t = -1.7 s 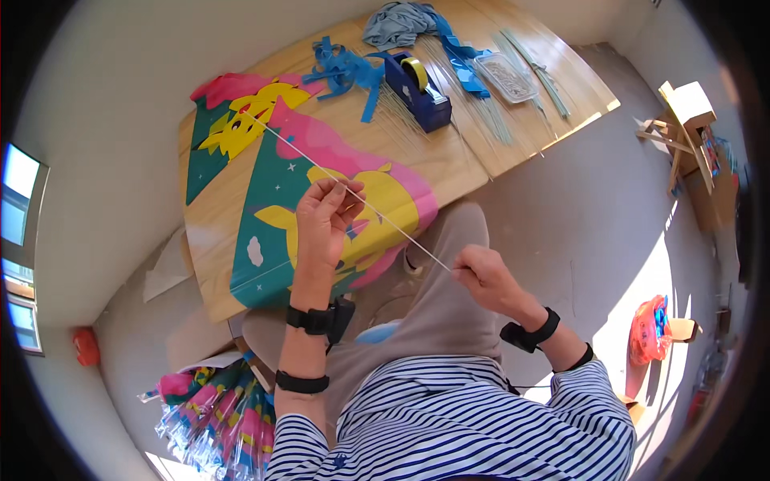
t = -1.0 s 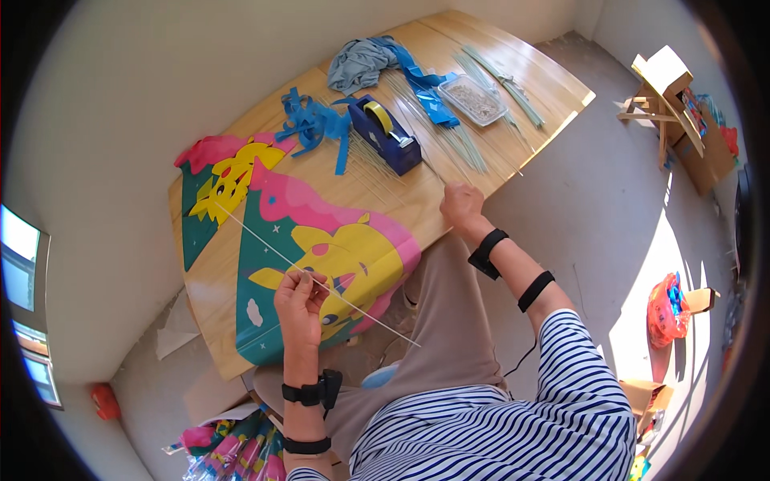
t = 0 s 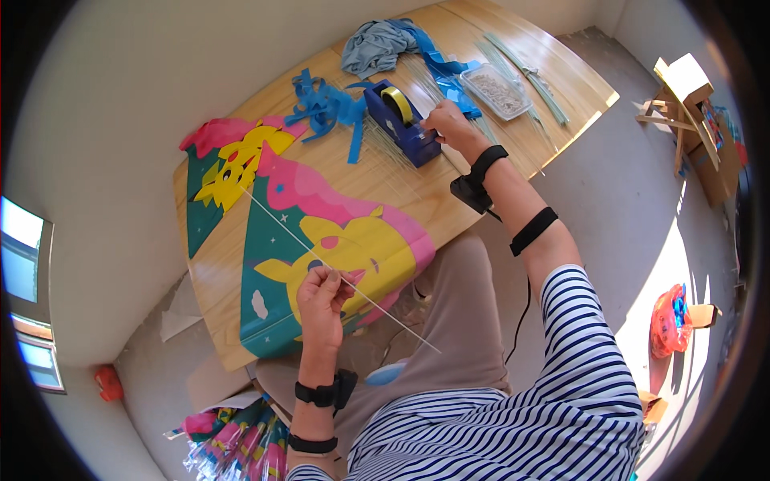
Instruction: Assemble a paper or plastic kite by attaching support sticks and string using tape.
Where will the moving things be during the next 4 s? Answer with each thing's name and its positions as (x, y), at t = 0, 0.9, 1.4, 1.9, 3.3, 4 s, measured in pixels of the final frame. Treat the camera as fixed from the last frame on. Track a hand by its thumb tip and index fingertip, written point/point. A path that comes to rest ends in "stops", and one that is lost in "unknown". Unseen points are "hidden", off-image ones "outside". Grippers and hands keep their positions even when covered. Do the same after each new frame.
thin white support stick: (339, 277) (488, 252) (484, 254) (451, 233) (479, 157) (485, 162)
long clear tape strip: (421, 124) (521, 271) (516, 288) (503, 262) (494, 261) (499, 267)
left hand: (334, 271)/(337, 274) (478, 232)/(481, 235) (475, 236)/(477, 239) (443, 218)/(443, 221) (419, 146)/(418, 149) (436, 158)/(431, 160)
right hand: (420, 120)/(425, 121) (569, 356)/(568, 357) (557, 356)/(556, 357) (554, 356)/(556, 353) (539, 349)/(542, 344) (544, 353)/(547, 346)

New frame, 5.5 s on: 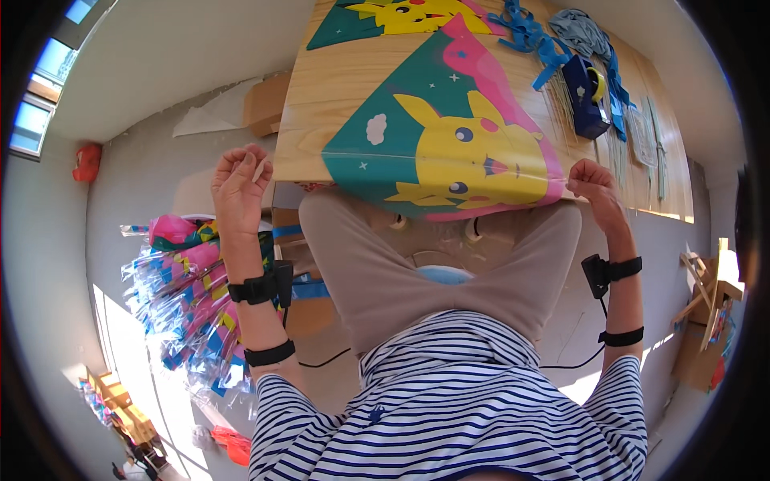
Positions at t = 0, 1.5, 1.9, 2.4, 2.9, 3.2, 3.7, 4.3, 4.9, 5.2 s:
left hand: (248, 157)/(242, 152) (312, 156)/(302, 150) (312, 157)/(303, 150) (314, 156)/(304, 149) (307, 158)/(298, 153) (305, 156)/(297, 152) (304, 157)/(296, 154) (303, 158)/(297, 156) (306, 158)/(304, 155) (308, 155)/(305, 154)
right hand: (571, 183)/(571, 180) (566, 174)/(564, 165) (565, 175)/(564, 167) (564, 175)/(563, 168) (556, 177)/(555, 169) (549, 178)/(553, 171) stops

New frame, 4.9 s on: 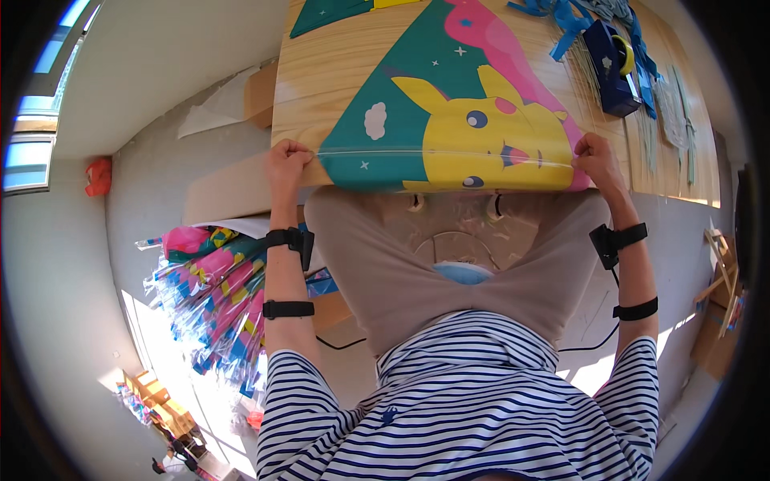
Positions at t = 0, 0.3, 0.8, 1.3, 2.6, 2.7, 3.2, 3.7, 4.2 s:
left hand: (307, 154)/(305, 151) (308, 153)/(305, 151) (456, 186)/(459, 167) (499, 191)/(507, 163) (510, 197)/(519, 159) (509, 199)/(519, 159) (507, 198)/(515, 158) (502, 195)/(514, 159) (426, 201)/(423, 150)
right hand: (575, 163)/(579, 154) (573, 163)/(577, 154) (569, 160)/(572, 152) (565, 160)/(569, 152) (566, 158)/(567, 152) (566, 157)/(568, 151) (574, 165)/(579, 153) (512, 195)/(531, 157) (452, 198)/(462, 148)

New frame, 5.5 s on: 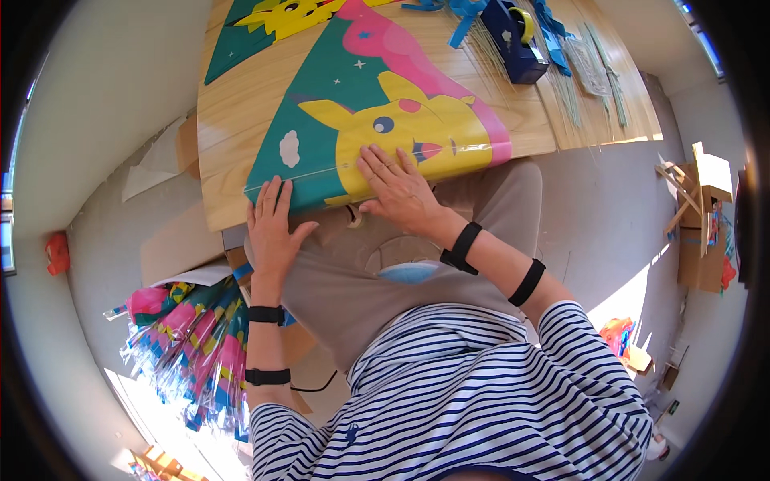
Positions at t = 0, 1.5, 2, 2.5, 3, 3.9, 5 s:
Pikachu kite sheet: (373, 135) (364, 135) (347, 131) (347, 123) (327, 156) (319, 174) (340, 234)
thin white support stick: (359, 164) (350, 175) (333, 171) (335, 172) (326, 182) (322, 195) (382, 231)
long clear tape strip: (356, 165) (349, 175) (333, 171) (335, 173) (327, 182) (323, 194) hidden
left hand: (313, 224)/(288, 183) (268, 213)/(262, 215) (268, 201)/(266, 201) (267, 195)/(268, 192) (263, 197)/(263, 184) (235, 204)/(237, 202) (303, 194)/(299, 169)
right hand: (365, 210)/(363, 161) (288, 166)/(275, 151) (262, 174)/(254, 168) (272, 173)/(262, 169) (247, 165)/(255, 169) (246, 193)/(242, 185) (251, 250)/(202, 227)

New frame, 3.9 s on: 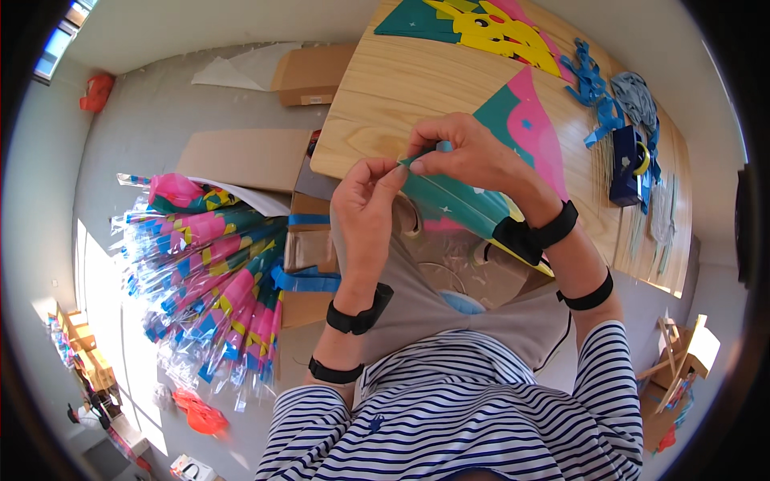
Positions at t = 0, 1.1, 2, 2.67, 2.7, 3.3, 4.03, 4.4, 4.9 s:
Pikachu kite sheet: (487, 192) (549, 266) (554, 223) (516, 204) (517, 203) (495, 231) (471, 229) stops
thin white support stick: (475, 209) (572, 282) hidden (557, 203) (550, 203) (500, 226) (476, 223) (468, 222) (468, 221)
left hand: (399, 168)/(397, 165) (528, 217)/(535, 197) (596, 151)/(569, 142) (584, 117)/(570, 105) (582, 113)/(569, 98) (499, 129)/(495, 119) (508, 146)/(503, 128) (500, 145)/(498, 125) (499, 144)/(497, 126)
right hand: (420, 167)/(417, 156) (635, 274)/(633, 249) (596, 265)/(632, 238) (603, 212)/(610, 208) (610, 214)/(616, 209) (592, 218)/(590, 212) (593, 216)/(595, 211) (634, 185)/(631, 188) (634, 189)/(632, 193)

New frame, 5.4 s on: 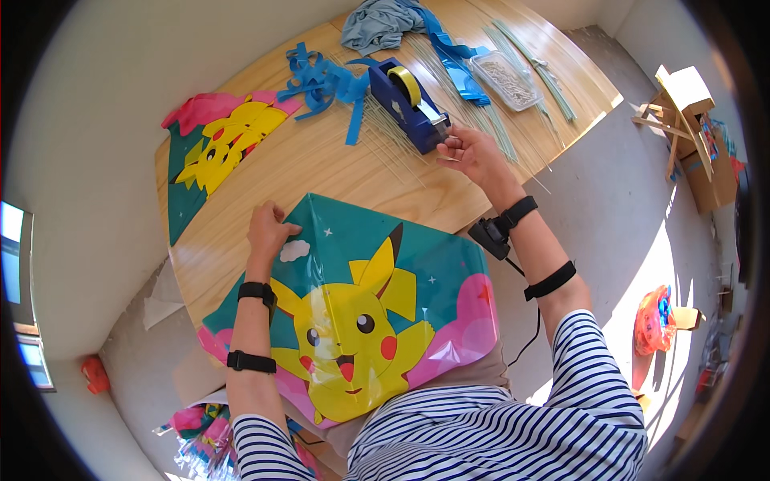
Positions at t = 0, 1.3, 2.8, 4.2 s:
Pikachu kite sheet: (339, 309) (340, 310) (343, 377) (337, 394)
thin white support stick: (332, 307) (325, 308) (334, 372) (330, 389)
short clear tape piece: (443, 132) (424, 133) (296, 212) (278, 255)
left hand: (295, 227)/(279, 219) (289, 196)/(288, 190) (300, 243)/(289, 236) (282, 273)/(274, 271)
right hand: (453, 125)/(451, 131) (429, 135)/(431, 141) (313, 180)/(308, 189) (304, 240)/(282, 223)

